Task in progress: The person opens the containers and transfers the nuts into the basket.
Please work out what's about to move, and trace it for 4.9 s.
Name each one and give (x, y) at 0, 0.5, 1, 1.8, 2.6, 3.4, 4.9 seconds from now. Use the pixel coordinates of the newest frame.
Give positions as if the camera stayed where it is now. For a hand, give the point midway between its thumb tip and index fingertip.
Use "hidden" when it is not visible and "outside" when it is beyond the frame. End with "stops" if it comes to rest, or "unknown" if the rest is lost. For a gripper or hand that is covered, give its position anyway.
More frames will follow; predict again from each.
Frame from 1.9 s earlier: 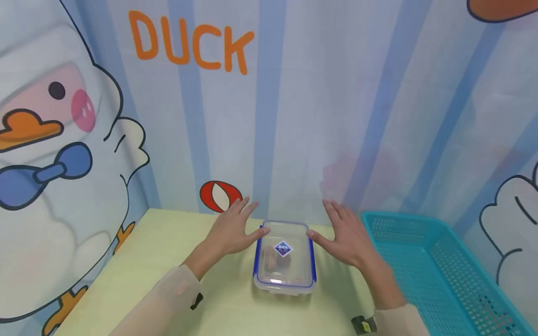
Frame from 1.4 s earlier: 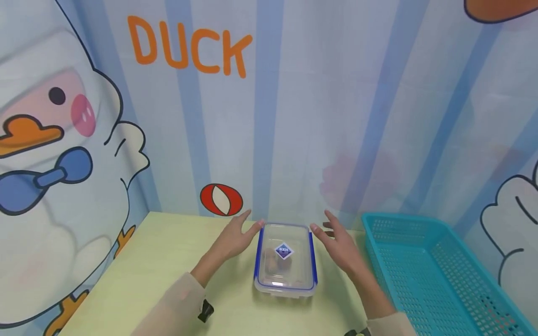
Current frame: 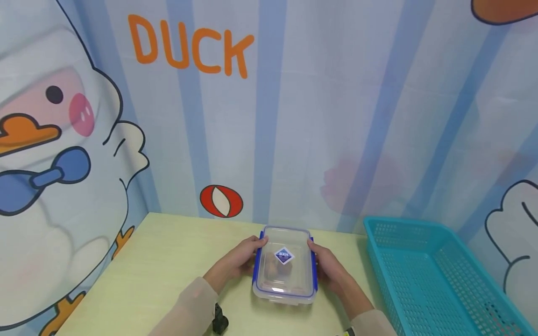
clear plastic lid with blue seal: (285, 262) (285, 262) (285, 262) (285, 263) (285, 262) (285, 263) (266, 227)
left hand: (266, 236) (266, 235) (266, 235) (266, 238) (256, 234) (264, 247) (244, 210)
right hand: (300, 240) (301, 238) (303, 239) (304, 243) (304, 244) (309, 254) (292, 224)

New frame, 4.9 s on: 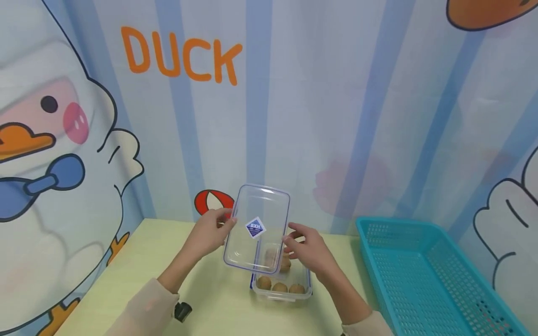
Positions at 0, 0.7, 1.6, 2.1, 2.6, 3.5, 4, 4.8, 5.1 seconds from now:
clear plastic lid with blue seal: (257, 229) (224, 218) (193, 251) (190, 264) (188, 272) stops
left hand: (237, 213) (201, 199) (178, 231) (175, 243) (174, 252) (173, 250) (215, 232) (261, 237) (263, 238)
right hand: (284, 226) (259, 217) (227, 242) (222, 255) (221, 261) (214, 268) (237, 259) (269, 254) (269, 257)

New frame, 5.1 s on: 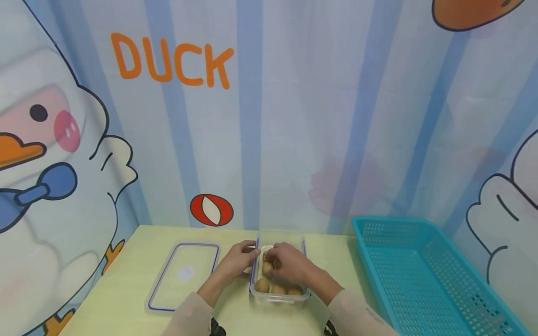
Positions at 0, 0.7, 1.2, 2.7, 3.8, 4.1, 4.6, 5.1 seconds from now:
walnut: (267, 269) (267, 262) (296, 243) (370, 247) (393, 255) stops
right hand: (266, 259) (267, 256) (293, 239) (363, 235) (290, 225) (273, 236) (266, 248) (268, 247)

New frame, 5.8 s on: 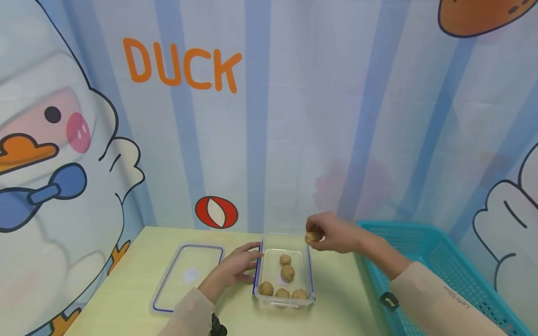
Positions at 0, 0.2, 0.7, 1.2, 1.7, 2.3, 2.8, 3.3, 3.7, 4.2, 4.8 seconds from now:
walnut: (312, 238) (337, 227) (375, 226) (380, 239) (378, 244) (375, 252) stops
right hand: (306, 236) (327, 227) (362, 225) (367, 235) (365, 239) (345, 216) (296, 225) (280, 241) (282, 247) (282, 252) (282, 257)

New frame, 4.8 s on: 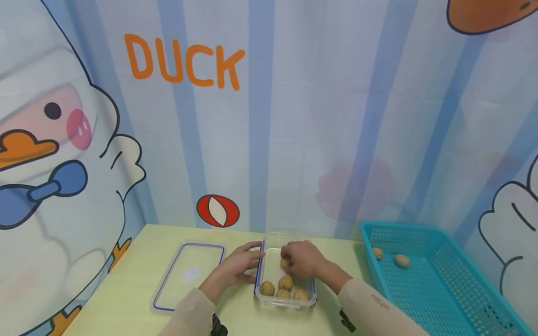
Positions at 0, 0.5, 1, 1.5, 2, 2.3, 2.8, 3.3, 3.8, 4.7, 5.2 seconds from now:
walnut: (286, 261) (291, 247) (317, 230) (359, 224) (380, 230) (385, 238) (382, 246) (381, 248) (391, 278) stops
right hand: (284, 257) (288, 244) (310, 229) (347, 223) (366, 226) (371, 233) (369, 241) (368, 243) (363, 229) (291, 247) (281, 260)

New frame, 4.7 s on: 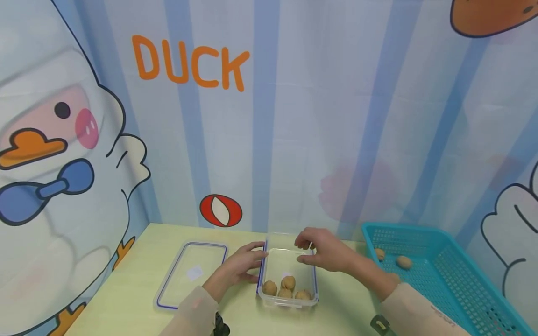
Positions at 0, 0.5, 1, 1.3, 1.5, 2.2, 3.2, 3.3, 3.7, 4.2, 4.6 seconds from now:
walnut: (288, 282) (288, 282) (288, 283) (288, 282) (288, 282) (289, 275) (350, 238) (360, 238) (379, 240) (387, 249) (382, 255)
right hand: (294, 247) (284, 260) (283, 270) (284, 273) (284, 273) (286, 266) (340, 235) (347, 234) (365, 232) (372, 243) (369, 249)

